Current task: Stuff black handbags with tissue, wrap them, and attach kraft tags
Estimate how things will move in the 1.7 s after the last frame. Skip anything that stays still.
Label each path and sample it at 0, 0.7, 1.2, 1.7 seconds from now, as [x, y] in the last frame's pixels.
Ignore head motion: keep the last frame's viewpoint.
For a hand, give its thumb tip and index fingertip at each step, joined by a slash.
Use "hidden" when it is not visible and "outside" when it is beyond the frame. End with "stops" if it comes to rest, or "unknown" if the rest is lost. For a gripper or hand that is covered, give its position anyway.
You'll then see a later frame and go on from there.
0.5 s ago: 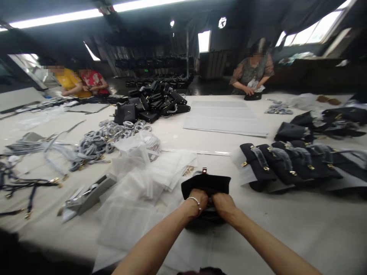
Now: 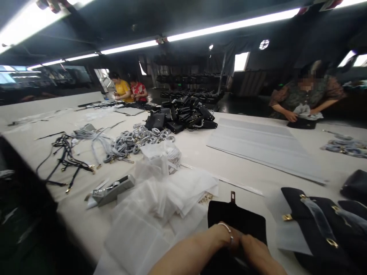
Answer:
black handbag with open flap: [237, 233] [234, 213] hidden hidden
right hand: [243, 247]/[237, 251] [245, 174]/[246, 180] unknown

